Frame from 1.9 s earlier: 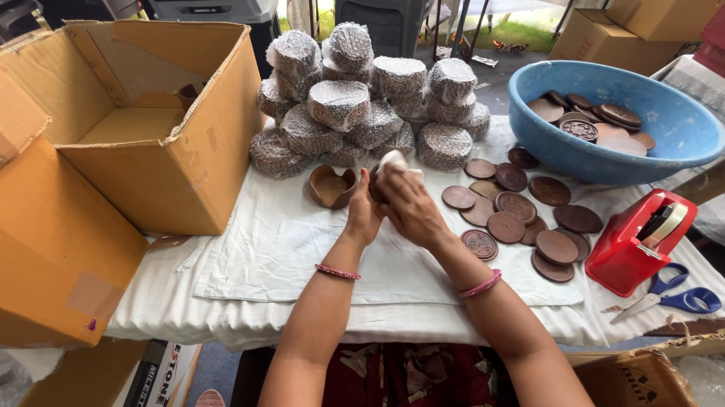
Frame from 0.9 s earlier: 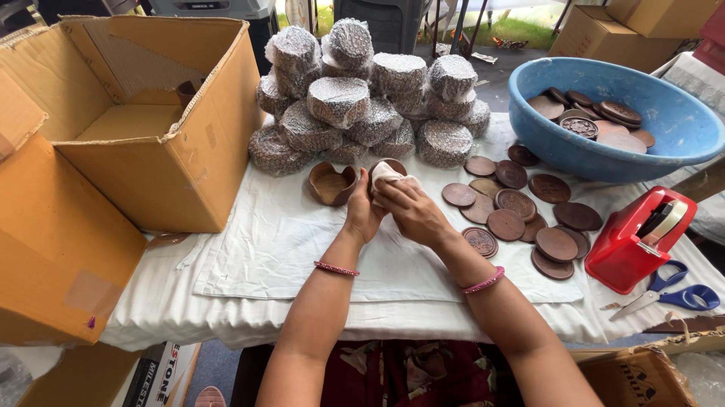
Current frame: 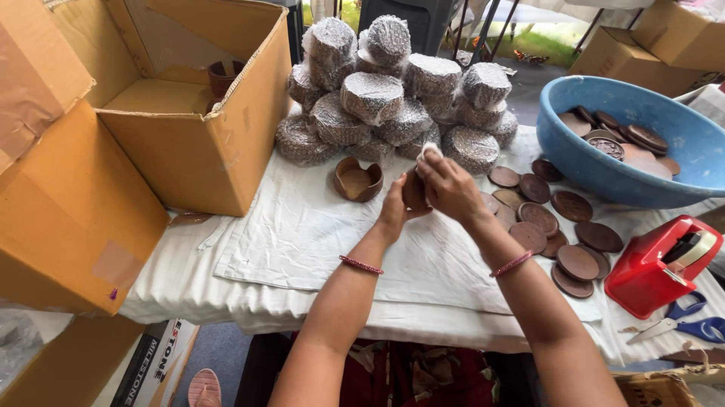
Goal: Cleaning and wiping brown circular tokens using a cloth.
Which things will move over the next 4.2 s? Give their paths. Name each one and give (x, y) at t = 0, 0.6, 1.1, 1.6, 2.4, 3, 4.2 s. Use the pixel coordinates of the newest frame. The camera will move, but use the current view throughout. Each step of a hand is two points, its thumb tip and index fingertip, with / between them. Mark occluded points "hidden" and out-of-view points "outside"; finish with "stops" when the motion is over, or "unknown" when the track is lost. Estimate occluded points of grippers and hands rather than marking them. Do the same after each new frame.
round brown wooden coaster: (415, 192) (407, 175) (399, 173) (409, 191) (411, 189) (402, 176) hidden
small white wiping cloth: (429, 154) (410, 165) (420, 168) (437, 175) (430, 174) (416, 179) (426, 179)
left hand: (402, 174)/(420, 173) (387, 163)/(414, 163) (378, 167)/(402, 162) (397, 168)/(419, 170) (397, 173)/(413, 166) (383, 167)/(409, 163) (388, 168)/(413, 167)
right hand: (425, 175)/(420, 158) (411, 191)/(401, 175) (413, 200)/(407, 184) (419, 191)/(416, 179) (421, 189)/(425, 177) (404, 206)/(399, 194) (412, 201)/(401, 184)

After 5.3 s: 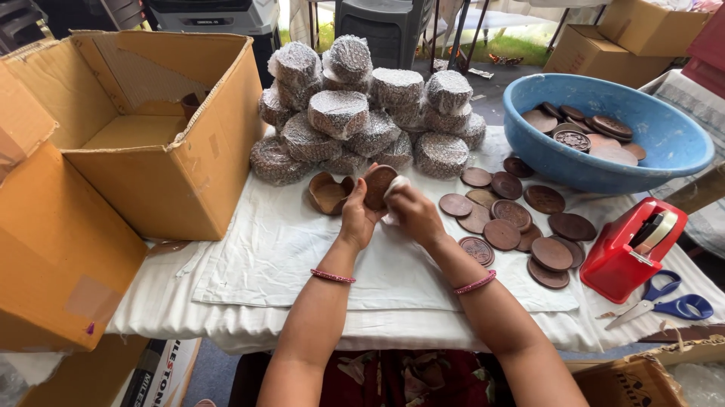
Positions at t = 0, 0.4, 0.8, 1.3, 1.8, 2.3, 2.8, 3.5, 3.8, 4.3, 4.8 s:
round brown wooden coaster: (379, 187) (378, 184) (376, 188) (376, 192) (376, 185) (375, 185) (376, 188) (372, 182) (376, 202) (374, 200) (387, 208)
small white wiping cloth: (398, 188) (398, 177) (392, 176) (392, 171) (397, 175) (395, 176) (397, 179) (394, 187) (394, 181) (391, 178) (399, 172)
left hand: (358, 178)/(375, 165) (358, 178)/(372, 163) (363, 179)/(381, 170) (365, 180)/(383, 173) (357, 176)/(375, 168) (357, 176)/(377, 171) (359, 178)/(378, 173) (350, 177)/(372, 174) (365, 182)/(383, 179) (361, 179)/(384, 183) (387, 196)/(391, 178)
right hand: (391, 203)/(389, 194) (389, 201)/(386, 186) (387, 205)/(378, 185) (385, 208)/(376, 181) (392, 205)/(386, 189) (390, 207)/(385, 190) (391, 207)/(384, 192) (379, 215)/(372, 209) (384, 210)/(375, 193) (383, 207)/(373, 190) (398, 194)/(388, 180)

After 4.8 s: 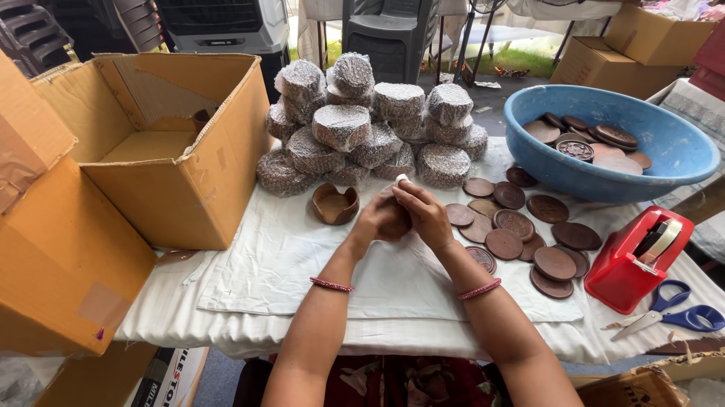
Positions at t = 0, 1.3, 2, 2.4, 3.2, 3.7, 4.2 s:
round brown wooden coaster: (392, 218) (390, 208) (390, 201) (395, 212) (386, 200) (392, 205) (390, 208)
small white wiping cloth: (403, 183) (402, 205) (409, 209) (398, 203) (408, 212) (407, 200) (400, 202)
left hand: (392, 206)/(396, 189) (398, 214)/(391, 197) (392, 202)/(388, 198) (396, 211)/(391, 200) (392, 199)/(379, 192) (402, 208)/(391, 197) (402, 211)/(387, 198)

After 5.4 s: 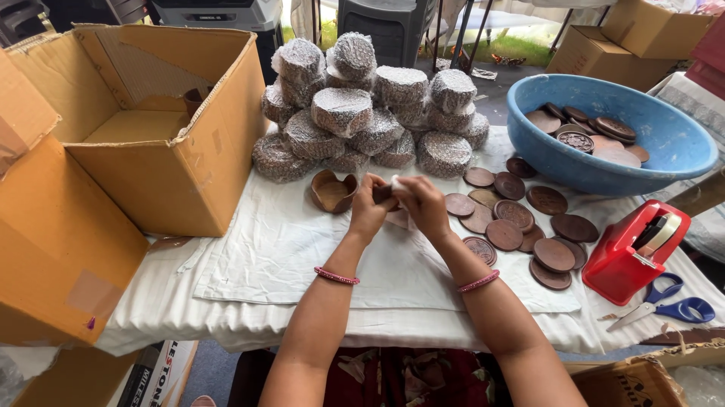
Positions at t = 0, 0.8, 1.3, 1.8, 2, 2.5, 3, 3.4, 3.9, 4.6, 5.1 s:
small white wiping cloth: (400, 192) (403, 207) (401, 210) (404, 209) (406, 210) (399, 210) (397, 216) (401, 208) (407, 212) (404, 211) (398, 217)
left hand: (398, 199)/(386, 186) (389, 190)/(378, 180) (383, 185)/(373, 178) (387, 185)/(376, 178) (394, 193)/(387, 182) (382, 184)/(373, 176) (377, 181)/(368, 175) (390, 197)/(387, 190) (393, 187)/(388, 181) (386, 186)/(381, 181) (378, 183)/(371, 177)
right hand: (393, 198)/(396, 181) (400, 188)/(401, 177) (401, 186)/(399, 179) (402, 188)/(402, 181) (402, 190)/(405, 180) (397, 187)/(396, 182) (398, 191)/(394, 191) (400, 196)/(399, 184) (405, 188)/(405, 179) (401, 186)/(398, 182) (399, 189)/(396, 186)

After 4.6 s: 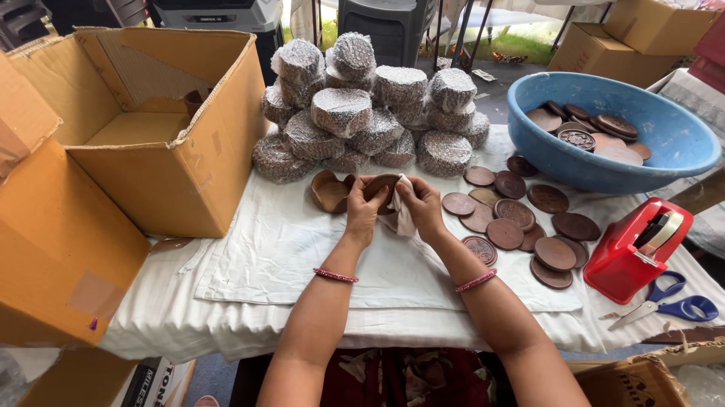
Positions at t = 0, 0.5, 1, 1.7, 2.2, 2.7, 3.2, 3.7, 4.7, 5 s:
round brown wooden coaster: (382, 192) (379, 188) (382, 192) (369, 173) (379, 184) (381, 183) (378, 177) (364, 176) (383, 185) (386, 184)
small white wiping cloth: (403, 210) (397, 216) (397, 215) (384, 183) (393, 171) (399, 174) (399, 178) (385, 178) (386, 188) (387, 197)
left hand: (385, 185)/(380, 180) (377, 182)/(370, 177) (371, 179)/(372, 176) (345, 179)/(378, 175) (387, 185)/(382, 173) (372, 180)/(382, 170) (368, 177)/(385, 175) (344, 176)/(373, 171) (360, 182)/(384, 179) (362, 184)/(385, 188)
right hand: (400, 186)/(397, 181) (398, 188)/(395, 186) (396, 188)/(395, 182) (375, 214)/(364, 195) (378, 210)/(381, 176) (396, 201)/(387, 185) (385, 208)/(377, 185) (371, 220)/(366, 202) (389, 203)/(384, 190) (382, 216)/(376, 200)

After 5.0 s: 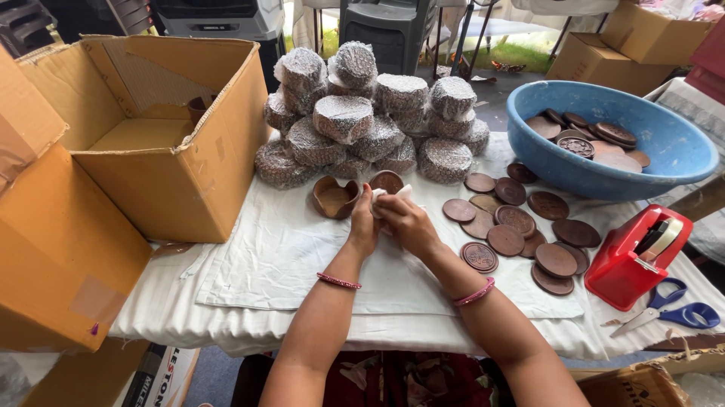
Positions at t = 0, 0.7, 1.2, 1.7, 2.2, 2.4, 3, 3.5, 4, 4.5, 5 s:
round brown wooden coaster: (386, 187) (389, 196) (386, 204) (387, 187) (385, 196) (387, 191) (389, 198) (387, 204) (384, 189) (388, 195) (386, 196)
small white wiping cloth: (387, 199) (402, 188) (392, 188) (384, 198) (398, 184) (383, 194) (403, 187) (396, 186) (380, 200) (393, 187) (396, 189)
left hand: (362, 186)/(386, 190) (371, 185)/(391, 182) (369, 182)/(389, 181) (364, 181)/(384, 185) (365, 182)/(391, 179) (368, 183)/(390, 181) (375, 184)/(394, 174) (375, 186)/(395, 184) (362, 184)/(379, 171) (371, 183)/(392, 173) (369, 183)/(389, 171)
right hand: (383, 218)/(377, 202) (399, 198)/(399, 189) (393, 210)/(383, 192) (383, 209)/(373, 197) (391, 205)/(389, 183) (383, 213)/(380, 189) (393, 204)/(392, 183) (392, 206)/(390, 183) (386, 211)/(377, 202) (390, 206)/(385, 191) (391, 208)/(390, 188)

